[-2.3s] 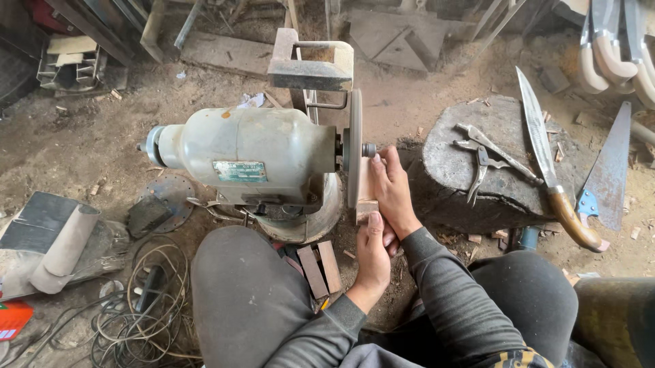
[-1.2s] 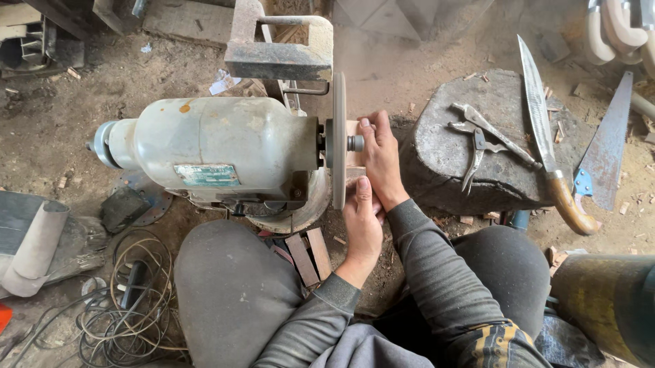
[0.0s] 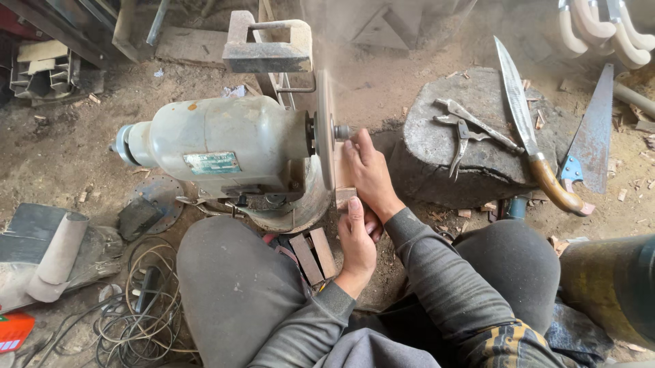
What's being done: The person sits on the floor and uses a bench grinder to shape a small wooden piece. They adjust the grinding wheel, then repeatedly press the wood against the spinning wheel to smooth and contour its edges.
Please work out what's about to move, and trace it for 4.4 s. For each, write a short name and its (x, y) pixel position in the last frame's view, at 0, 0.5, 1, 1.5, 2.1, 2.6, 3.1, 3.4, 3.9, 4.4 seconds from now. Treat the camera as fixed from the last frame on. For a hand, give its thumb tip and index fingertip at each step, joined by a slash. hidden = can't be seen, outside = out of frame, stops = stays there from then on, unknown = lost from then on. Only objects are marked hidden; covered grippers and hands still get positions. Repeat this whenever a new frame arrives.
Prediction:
small wooden handle blank: (344, 175) (375, 213) (353, 190) (347, 166) (347, 146) (347, 148) (347, 153) (349, 163) (377, 213) (388, 216)
left hand: (351, 202)/(364, 229) (400, 248)/(391, 236) (372, 214)/(381, 225) (358, 186)/(368, 212) (355, 170)/(364, 199) (354, 170)/(365, 196) (353, 173)/(366, 197) (355, 186)/(367, 215) (396, 255)/(394, 246) (402, 258)/(378, 228)
right hand: (348, 145)/(350, 146) (392, 180)/(377, 170) (357, 160)/(354, 156) (353, 135)/(354, 138) (354, 118)/(348, 115) (356, 118)/(351, 117) (356, 122)/(350, 121) (356, 134)/(351, 132) (397, 186)/(385, 174) (408, 195)/(400, 171)

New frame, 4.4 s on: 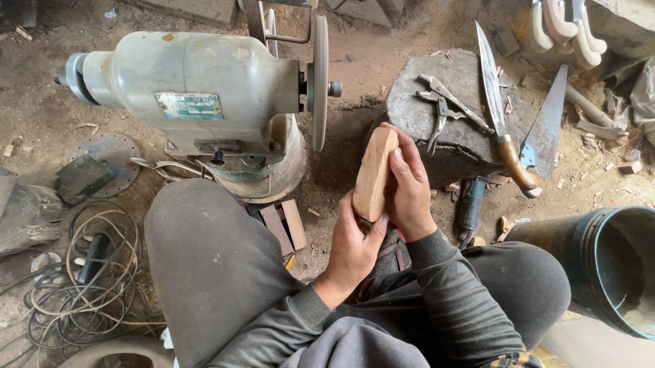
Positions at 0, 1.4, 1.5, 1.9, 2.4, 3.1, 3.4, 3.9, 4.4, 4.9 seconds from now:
small wooden handle blank: (374, 174) (339, 113) (338, 112) (338, 123) (356, 153) (372, 168) (374, 152) (358, 126) (358, 122) (353, 121)
left hand: (386, 217)/(363, 187) (339, 150)/(348, 155) (336, 147)/(346, 151) (350, 155)/(357, 155) (371, 193)/(352, 169) (383, 185)/(372, 167) (379, 161)/(383, 151) (369, 119)/(374, 114) (364, 115)/(372, 111) (362, 113)/(372, 111)
right hand: (396, 153)/(388, 129) (352, 89)/(350, 90) (355, 88)/(354, 88) (344, 94)/(342, 96) (374, 131)/(360, 120) (382, 156)/(368, 143) (403, 149)/(388, 144) (382, 107)/(377, 119) (378, 105)/(370, 114) (375, 104)/(374, 112)

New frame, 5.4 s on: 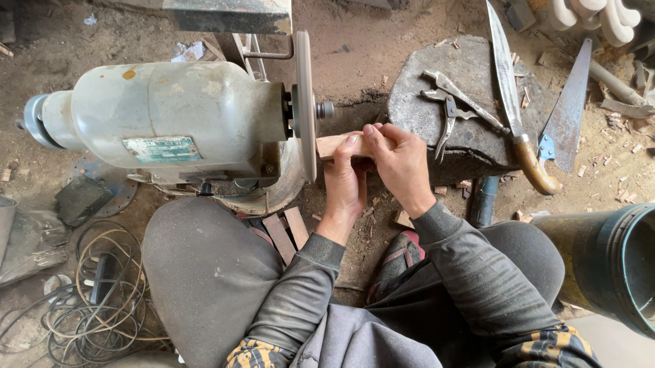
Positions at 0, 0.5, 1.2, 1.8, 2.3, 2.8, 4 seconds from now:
small wooden handle blank: (344, 145) (361, 159) (347, 149) (348, 149) (350, 147) (345, 140) (341, 130)
left hand: (350, 141)/(366, 135) (373, 152)/(376, 134) (358, 144)/(366, 137) (355, 144)/(365, 139) (356, 143)/(362, 132) (352, 137)/(361, 129) (346, 125)/(354, 117)
right hand: (367, 129)/(370, 137) (392, 134)/(375, 151) (371, 124)/(374, 134) (373, 129)/(378, 137) (371, 123)/(375, 131) (367, 116)/(372, 123) (366, 106)/(371, 116)

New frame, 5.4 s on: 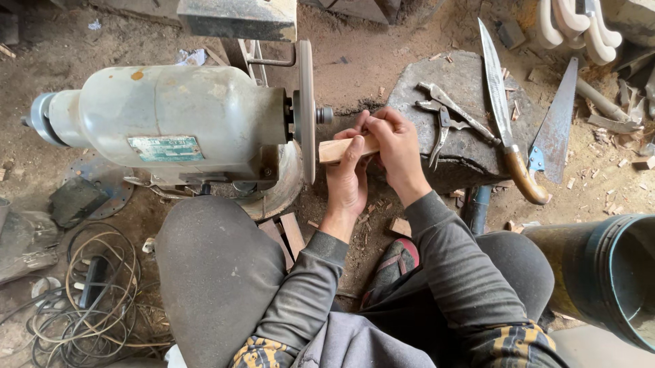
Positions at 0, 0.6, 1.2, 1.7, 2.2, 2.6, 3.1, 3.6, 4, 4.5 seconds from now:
small wooden handle blank: (348, 148) (343, 145) (342, 145) (339, 142) (341, 144) (342, 146) (378, 168) (389, 194) (363, 198) (333, 178)
left hand: (358, 143)/(359, 135) (351, 138)/(358, 126) (350, 137)/(355, 129) (348, 138)/(353, 129) (351, 138)/(357, 125) (350, 140)/(357, 129) (395, 181)/(384, 165) (404, 223)/(374, 195) (363, 229)/(346, 211) (322, 206)/(316, 190)
right hand: (371, 121)/(370, 129) (366, 119)/(366, 129) (366, 120)/(367, 129) (364, 118)/(364, 129) (365, 118)/(364, 129) (365, 121)/(366, 132) (405, 152)/(381, 154) (411, 180)/(396, 167) (398, 169)/(375, 158) (353, 155)/(347, 150)

